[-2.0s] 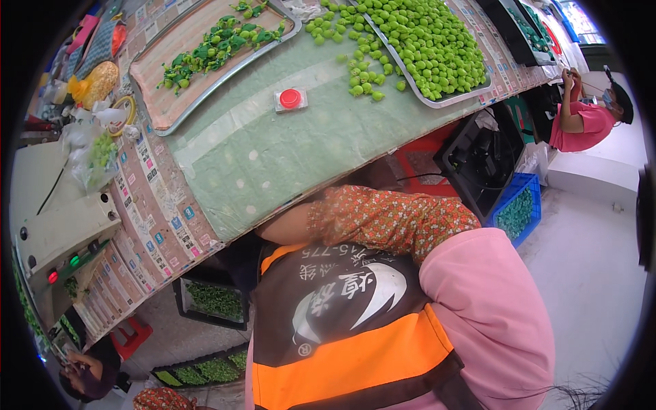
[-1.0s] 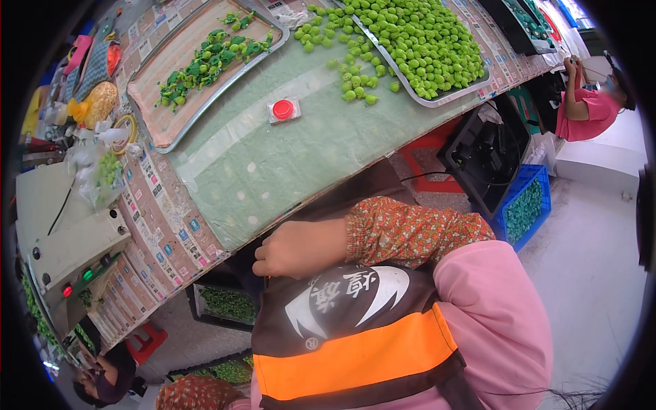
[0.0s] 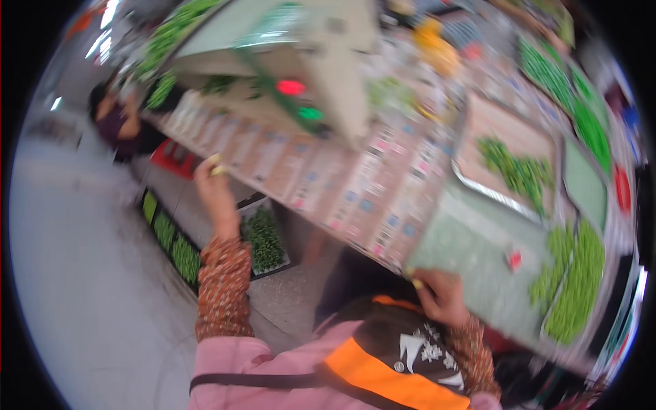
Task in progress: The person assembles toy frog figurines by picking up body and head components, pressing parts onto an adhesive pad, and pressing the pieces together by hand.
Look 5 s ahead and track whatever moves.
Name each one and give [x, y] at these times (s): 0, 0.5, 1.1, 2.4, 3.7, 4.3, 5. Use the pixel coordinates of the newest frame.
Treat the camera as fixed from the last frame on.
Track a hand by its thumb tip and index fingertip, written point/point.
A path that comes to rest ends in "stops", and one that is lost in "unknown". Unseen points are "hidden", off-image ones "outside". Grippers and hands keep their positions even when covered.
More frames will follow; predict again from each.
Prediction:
bunch of dark green toy frog bodies: hidden [227, 77] [230, 75] hidden [410, 208] [424, 201] [422, 197]
left hand: [218, 168]/[214, 159] [279, 108]/[255, 94] [281, 64]/[267, 49] [283, 52]/[268, 43] [404, 221]/[421, 195] [424, 225]/[440, 191] [429, 220]/[433, 193]
right hand: [420, 286]/[415, 276] [435, 282]/[432, 276] [446, 300]/[449, 293] [435, 310]/[433, 303] [414, 305]/[410, 296] [480, 322]/[485, 314] [522, 315]/[534, 305]

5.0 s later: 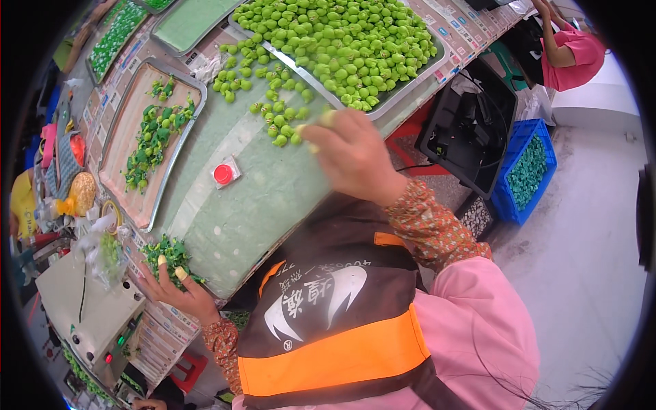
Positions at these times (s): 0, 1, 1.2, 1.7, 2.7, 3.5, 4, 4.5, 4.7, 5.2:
bunch of dark green toy frog bodies: [168, 257] [168, 257] [168, 257] [168, 257] [153, 263] [164, 251] stops
dark green toy frog body: hidden hidden hidden hidden hidden hidden hidden hidden [144, 260] [176, 304]
left hand: [179, 270]/[160, 258] [180, 279]/[166, 266] [182, 279]/[170, 266] [187, 283]/[178, 270] [191, 247]/[168, 236] [172, 255]/[153, 248] [164, 271]/[147, 265] [148, 269]/[131, 260] [152, 271]/[136, 263] [180, 311]/[168, 303]
right hand: [328, 145]/[309, 131] [452, 102]/[457, 94] [464, 98]/[465, 92] [402, 62]/[396, 52] [260, 204]/[239, 202] [205, 255]/[202, 245] [190, 269]/[190, 260] [205, 255]/[203, 245] [216, 252]/[212, 240] [243, 243]/[234, 234]

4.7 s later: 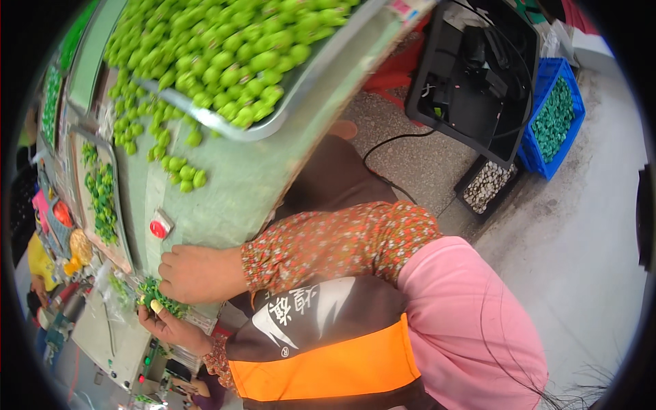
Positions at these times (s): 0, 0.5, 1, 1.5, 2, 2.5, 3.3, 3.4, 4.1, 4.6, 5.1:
dark green toy frog body: [147, 300] [179, 327] [198, 316] [198, 304] [201, 294] [198, 287] [204, 282] [203, 283] [210, 288] [211, 291] [212, 297]
light green toy frog head: hidden hidden [189, 283] [171, 227] [172, 222] [179, 266] [196, 280] [198, 285] [204, 294] [210, 286] [213, 294]
left hand: [155, 308]/[143, 303] [182, 332]/[174, 325] [200, 324]/[192, 315] [202, 314]/[199, 303] [204, 303]/[205, 293] [198, 296]/[199, 284] [207, 283]/[195, 280] [204, 284]/[194, 280] [215, 292]/[205, 288] [214, 297]/[201, 291] [205, 303]/[214, 294]
right hand: [187, 294]/[181, 285] [202, 285]/[192, 282] [203, 281]/[185, 280] [178, 223]/[163, 225] [177, 216]/[163, 222] [185, 262]/[171, 266] [203, 277]/[189, 278] [205, 282]/[191, 283] [215, 290]/[199, 295] [221, 286]/[210, 277] [222, 293]/[208, 289]

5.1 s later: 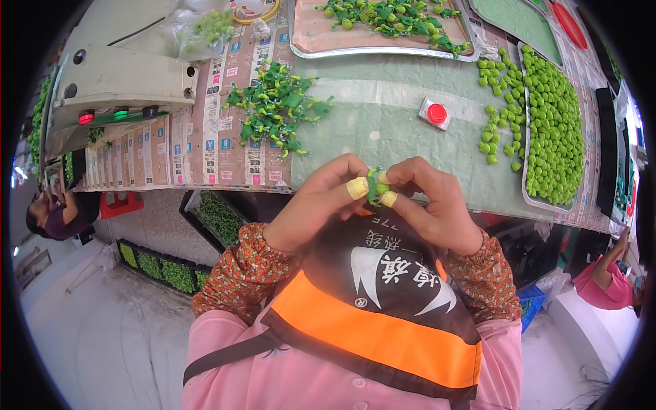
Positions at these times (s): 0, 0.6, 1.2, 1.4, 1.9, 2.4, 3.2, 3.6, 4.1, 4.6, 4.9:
dark green toy frog body: [372, 188] [405, 133] hidden hidden hidden hidden hidden hidden hidden hidden hidden
light green toy frog head: [382, 189] [426, 129] hidden hidden hidden hidden hidden hidden hidden hidden hidden
dark green toy frog body: hidden hidden hidden hidden hidden hidden [317, 112] [316, 108] [350, 137] [355, 149] [357, 149]
light green toy frog head: hidden hidden hidden hidden hidden [470, 105] [446, 158] [443, 143] [454, 122] [438, 120] [430, 120]
left hand: [363, 182]/[365, 186] [294, 105]/[316, 79] [166, 124]/[237, 67] [167, 108]/[228, 66] [171, 101]/[219, 71] [272, 109]/[283, 97] [313, 122]/[312, 102] [318, 113]/[310, 95] [351, 141]/[350, 124] [358, 157]/[357, 140] [362, 152]/[359, 141]
right hand: [391, 200]/[392, 182] [426, 147]/[431, 129] [448, 19]/[447, 7] [477, 40]/[474, 28] [489, 87]/[494, 78] [477, 116]/[478, 101] [461, 172]/[456, 150] [455, 160]/[448, 142] [462, 133]/[462, 117] [455, 127]/[442, 110] [449, 135]/[440, 115]

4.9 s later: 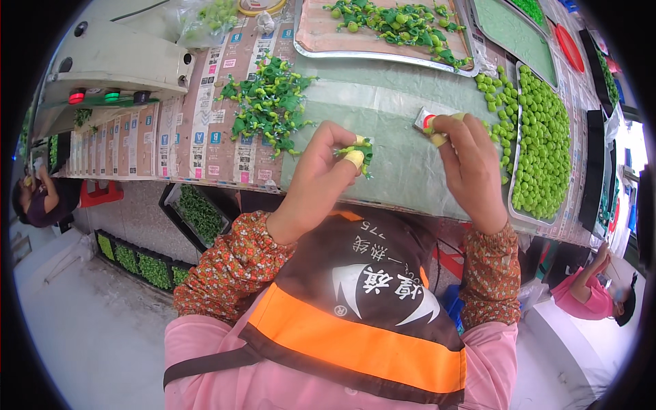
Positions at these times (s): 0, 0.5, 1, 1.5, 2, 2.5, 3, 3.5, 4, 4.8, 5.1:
dark green toy frog body: [359, 154] [372, 165] [380, 171] [383, 184] [382, 186] [400, 132] [414, 82] [414, 82] [405, 79] hidden hidden
light green toy frog head: [429, 131] [385, 169] [394, 174] [391, 186] [390, 186] [405, 130] [416, 80] [416, 80] [409, 74] hidden hidden
light green toy frog head: hidden hidden hidden hidden hidden hidden hidden [459, 140] [450, 160] stops
dark green toy frog body: hidden hidden hidden hidden hidden hidden hidden hidden hidden [297, 86] [271, 67]
left hand: [357, 157]/[355, 146] [365, 174]/[362, 158] [369, 181]/[366, 160] [367, 180]/[368, 183] [369, 183]/[370, 188] [349, 157]/[363, 159] [356, 167]/[368, 168] [382, 112]/[390, 95] [396, 97]/[398, 72] [292, 92]/[294, 78] [278, 75]/[276, 60]
right hand: [443, 146]/[437, 127] [397, 184]/[394, 167] [395, 186]/[396, 167] [393, 197]/[394, 179] [392, 199]/[394, 189] [447, 66]/[448, 49] [484, 127]/[486, 119] [465, 152]/[464, 139] [455, 171]/[459, 159] [453, 173]/[457, 151] [452, 173]/[458, 151]

